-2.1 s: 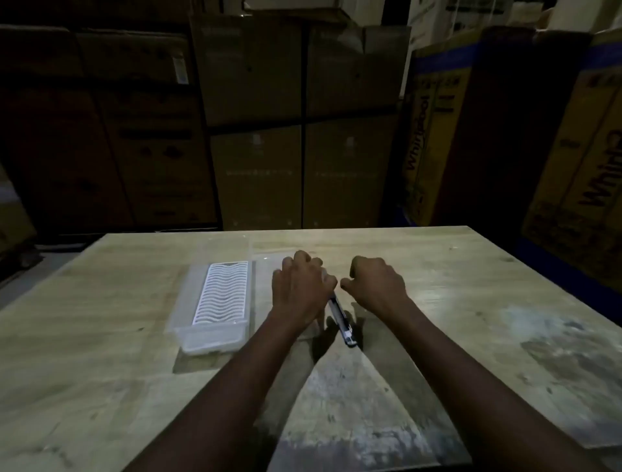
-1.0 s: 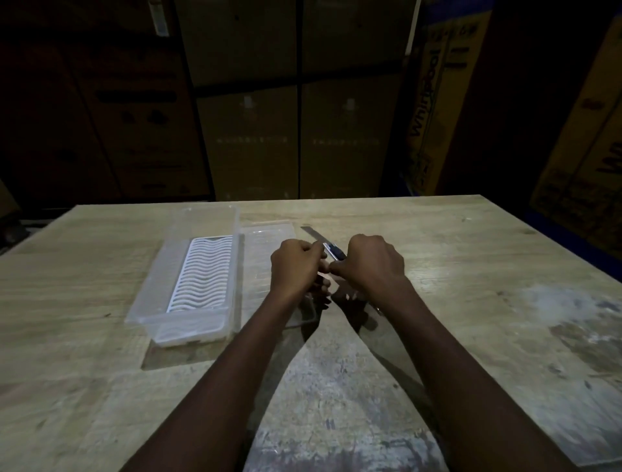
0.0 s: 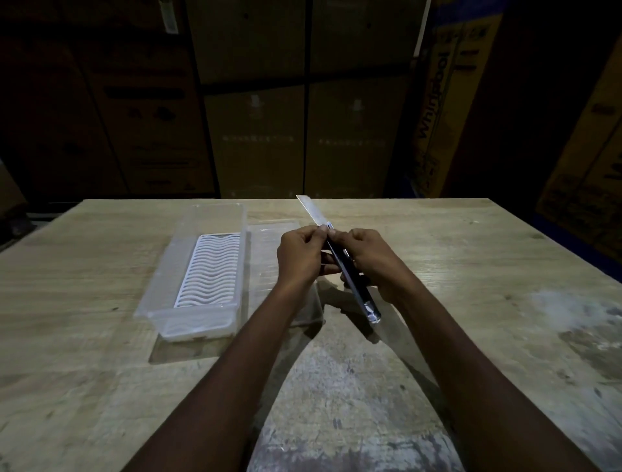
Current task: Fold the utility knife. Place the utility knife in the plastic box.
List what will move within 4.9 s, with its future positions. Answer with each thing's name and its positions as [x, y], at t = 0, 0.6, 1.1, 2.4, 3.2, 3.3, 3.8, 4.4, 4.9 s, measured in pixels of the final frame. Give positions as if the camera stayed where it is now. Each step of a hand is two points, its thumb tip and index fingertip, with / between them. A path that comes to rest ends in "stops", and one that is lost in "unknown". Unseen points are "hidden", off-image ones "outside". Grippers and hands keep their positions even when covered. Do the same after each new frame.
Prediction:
black and silver utility knife: [348, 270] [330, 248] [322, 238] [314, 230] [319, 226] [318, 229] [316, 238] [273, 208] [208, 276]
left hand: [322, 229]/[334, 235] [291, 218]/[304, 219] [277, 213]/[288, 213] [291, 223]/[300, 212] [301, 220]/[299, 203] [303, 223]/[298, 204] [301, 222]/[294, 207] [263, 175]/[267, 161] [170, 227]/[172, 228]
right hand: [329, 225]/[335, 251] [325, 236]/[333, 252] [330, 239]/[334, 249] [332, 247]/[335, 241] [327, 242]/[330, 240] [326, 244]/[327, 245] [318, 252]/[317, 252] [274, 225]/[283, 206] [200, 257]/[206, 248]

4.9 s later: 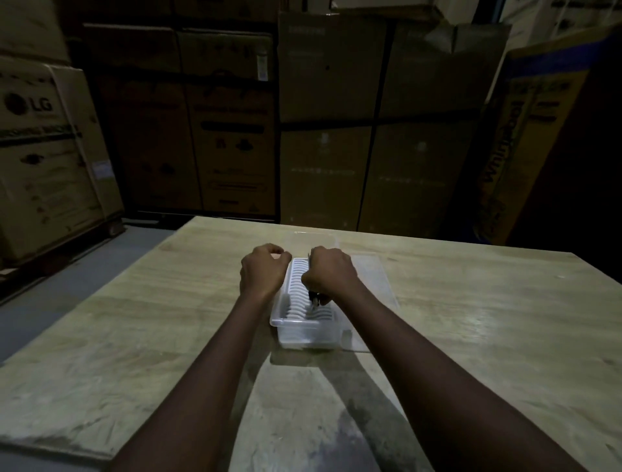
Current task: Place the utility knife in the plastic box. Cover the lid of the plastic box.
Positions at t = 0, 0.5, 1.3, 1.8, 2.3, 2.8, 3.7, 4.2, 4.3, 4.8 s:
black and silver utility knife: [314, 296] [301, 292] [309, 295] stops
clear plastic lid: [369, 290] [369, 290] [369, 290] [375, 295] [356, 269] [331, 258] [322, 262] [325, 274] [326, 275] [328, 288]
left hand: [286, 251]/[283, 251] [283, 263]/[281, 258] [283, 264]/[281, 258] [287, 260]/[285, 256] [284, 260]/[281, 256] [288, 263]/[292, 262] [293, 270]/[300, 269] [288, 270]/[292, 261] [287, 272]/[291, 264] [284, 290]/[288, 310]
right hand: [306, 278]/[311, 271] [301, 294]/[301, 287] [322, 257]/[317, 257] [397, 305]/[406, 300] [375, 268]/[384, 237] [307, 252]/[310, 236] [294, 279]/[296, 262] [282, 306]/[293, 290] [278, 312]/[295, 304] [371, 296]/[374, 311]

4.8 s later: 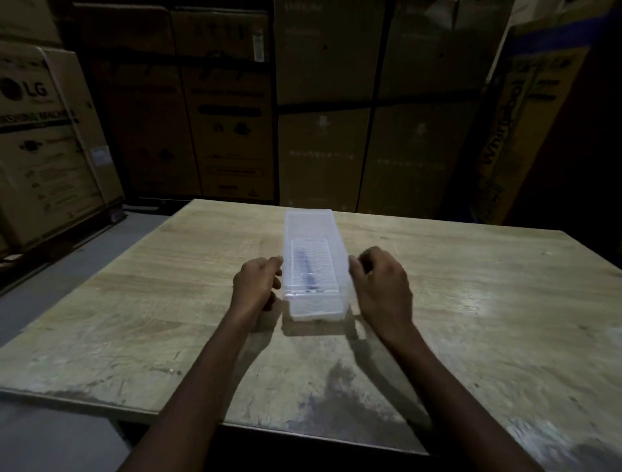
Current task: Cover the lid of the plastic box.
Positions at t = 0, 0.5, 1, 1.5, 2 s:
black and silver utility knife: [305, 269] [302, 256] [300, 251] [301, 250] [293, 245]
clear plastic box with white ribbed insert: [316, 274] [312, 263] [309, 258] [310, 258] [294, 251]
clear plastic lid: [315, 250] [311, 239] [310, 236] [310, 236] [297, 231]
left hand: [277, 255]/[281, 273] [285, 261]/[281, 282] [285, 259]/[282, 277] [283, 259]/[284, 279] [258, 250]/[262, 271]
right hand: [354, 256]/[357, 269] [337, 259]/[344, 285] [336, 262]/[340, 281] [337, 260]/[340, 284] [313, 256]/[311, 276]

